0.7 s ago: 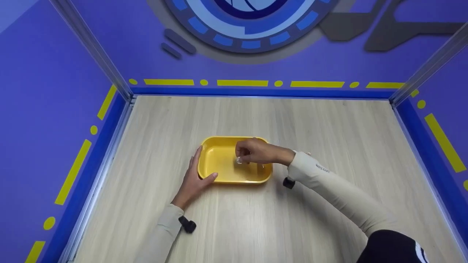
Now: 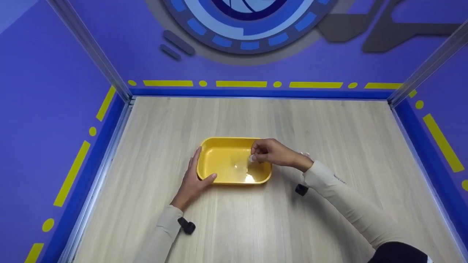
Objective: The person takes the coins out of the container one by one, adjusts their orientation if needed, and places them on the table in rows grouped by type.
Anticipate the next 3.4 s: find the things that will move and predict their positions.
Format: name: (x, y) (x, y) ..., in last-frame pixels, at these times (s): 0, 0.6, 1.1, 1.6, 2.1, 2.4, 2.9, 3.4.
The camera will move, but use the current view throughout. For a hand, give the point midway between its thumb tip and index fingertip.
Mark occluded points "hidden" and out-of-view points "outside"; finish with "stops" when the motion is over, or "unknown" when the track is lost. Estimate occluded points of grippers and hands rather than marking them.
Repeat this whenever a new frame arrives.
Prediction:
small silver coin: (252, 159) (270, 153) (286, 156) (300, 160) (308, 161) stops
right hand: (254, 160) (271, 156) (288, 158) (302, 163) (310, 163) stops

